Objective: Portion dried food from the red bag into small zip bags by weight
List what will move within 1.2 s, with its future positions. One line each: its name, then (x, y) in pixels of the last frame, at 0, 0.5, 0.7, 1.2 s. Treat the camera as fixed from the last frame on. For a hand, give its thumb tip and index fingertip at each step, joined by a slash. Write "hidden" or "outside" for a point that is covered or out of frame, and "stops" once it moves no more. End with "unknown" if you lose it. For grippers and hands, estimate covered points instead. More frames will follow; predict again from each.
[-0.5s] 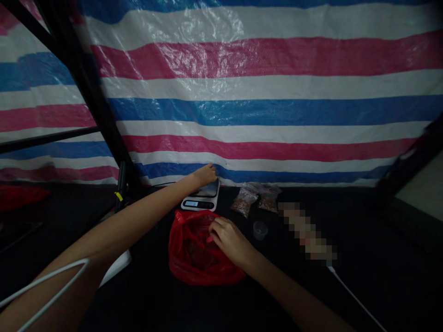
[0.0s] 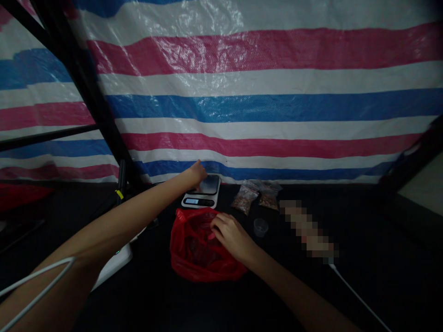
left hand: (199, 186)/(199, 181) (197, 176)/(197, 179) (194, 178)/(196, 180) (199, 172)/(201, 174)
right hand: (213, 229)/(211, 232) (209, 174)/(209, 172) (202, 171)/(201, 171) (266, 177)/(259, 172)

